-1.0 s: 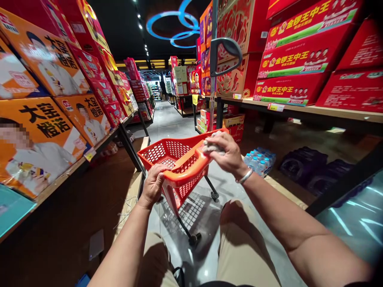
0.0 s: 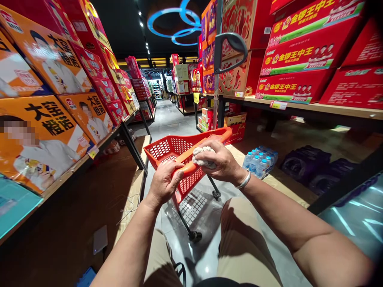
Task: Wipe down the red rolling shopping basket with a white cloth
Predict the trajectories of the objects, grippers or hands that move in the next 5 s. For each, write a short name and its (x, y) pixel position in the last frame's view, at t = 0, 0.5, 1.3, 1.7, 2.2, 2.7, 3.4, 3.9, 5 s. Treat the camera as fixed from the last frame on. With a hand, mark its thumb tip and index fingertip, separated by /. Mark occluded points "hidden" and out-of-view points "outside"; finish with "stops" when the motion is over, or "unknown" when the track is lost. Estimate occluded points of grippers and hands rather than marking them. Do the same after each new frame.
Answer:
red rolling shopping basket: (183, 161) (184, 162) (179, 160) (175, 162) (173, 162) (166, 166) (163, 170) (154, 165) (149, 173)
white cloth: (203, 156) (213, 143) (203, 159) (205, 156) (206, 148) (199, 152) (175, 165) (201, 161) (187, 102)
left hand: (183, 171)/(184, 168) (176, 167)/(180, 167) (159, 164)/(164, 161) (170, 168)/(167, 159) (171, 163)/(168, 151) (163, 171)/(159, 155) (160, 170)/(148, 149) (189, 165)/(183, 157) (187, 166)/(180, 165)
right hand: (201, 164)/(196, 160) (208, 149)/(205, 143) (197, 170)/(195, 168) (202, 164)/(200, 162) (202, 152)/(199, 148) (196, 156)/(196, 154) (175, 176)/(168, 173) (197, 168)/(199, 163) (185, 109)/(182, 103)

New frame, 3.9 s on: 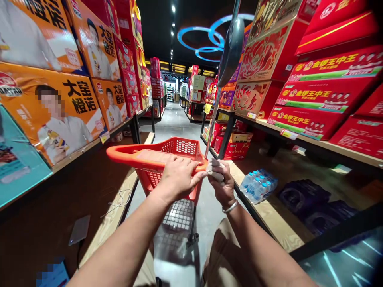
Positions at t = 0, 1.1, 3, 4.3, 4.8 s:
red rolling shopping basket: (169, 163) (162, 171) (166, 165) (176, 167) (176, 168)
white cloth: (214, 171) (218, 113) (164, 102) (193, 161) (189, 167)
left hand: (204, 171)/(196, 162) (200, 172)/(192, 169) (192, 171)/(184, 169) (164, 175)/(164, 170) (173, 176)/(163, 176)
right hand: (208, 176)/(211, 171) (214, 119)/(214, 112) (168, 114)/(170, 109) (184, 170)/(188, 158) (185, 171)/(187, 163)

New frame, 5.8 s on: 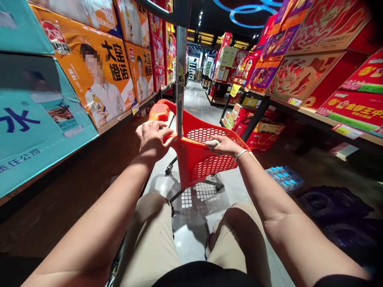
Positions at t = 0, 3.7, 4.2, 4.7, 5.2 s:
red rolling shopping basket: (197, 147) hidden hidden (195, 158) (191, 159)
white cloth: (212, 143) (198, 177) (194, 187) (190, 198) (179, 126)
right hand: (210, 150)/(210, 146) (199, 167)/(199, 175) unknown

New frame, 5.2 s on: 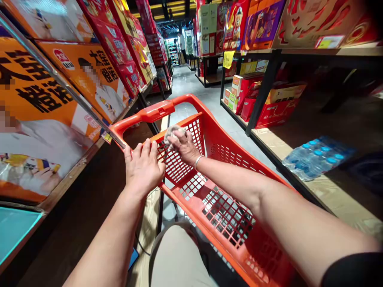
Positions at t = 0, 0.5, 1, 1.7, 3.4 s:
red rolling shopping basket: (200, 179) (201, 176) (201, 178) (202, 182) (207, 172)
white cloth: (172, 136) (186, 132) (205, 158) (234, 181) hidden
left hand: (160, 161)/(154, 142) (161, 161)/(159, 144) (164, 158)/(163, 146) (164, 157)/(163, 148) (178, 140)/(165, 123)
right hand: (177, 148)/(167, 142) (188, 140)/(180, 137) (201, 162)/(198, 162) (240, 188)/(237, 186) unknown

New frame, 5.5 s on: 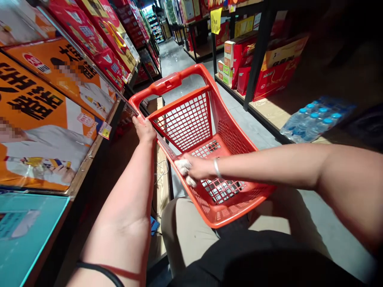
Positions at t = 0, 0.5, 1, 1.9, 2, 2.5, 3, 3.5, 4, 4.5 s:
red rolling shopping basket: (200, 147) hidden hidden (188, 150) (188, 150) (192, 148) (192, 148) (195, 149) (199, 143) (200, 140)
white cloth: hidden (215, 228) (271, 183) (211, 137) (218, 140) (224, 185) (214, 191) (214, 149) (192, 149) (190, 152)

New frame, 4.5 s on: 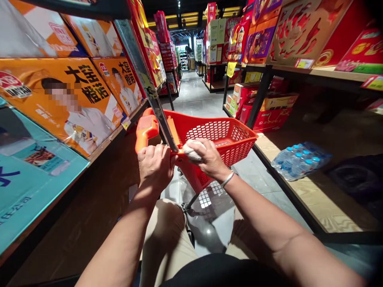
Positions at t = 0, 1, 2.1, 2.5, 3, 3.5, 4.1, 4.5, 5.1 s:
white cloth: (191, 151) (214, 150) (189, 180) (204, 161) (218, 155) (207, 151) (255, 153) (202, 156) (251, 157)
left hand: (176, 156)/(169, 156) (171, 154)/(163, 154) (168, 155)/(163, 152) (169, 155)/(164, 151) (172, 158)/(163, 143) (194, 156)/(193, 146) (194, 156)/(191, 150) (190, 153)/(193, 153) (194, 156)/(190, 150)
right hand: (192, 159)/(187, 146) (212, 154)/(207, 146) (190, 184)/(184, 185) (202, 168)/(195, 168) (215, 162)/(210, 158) (208, 161)/(200, 154) (257, 157)/(252, 148) (206, 159)/(199, 150) (251, 161)/(249, 152)

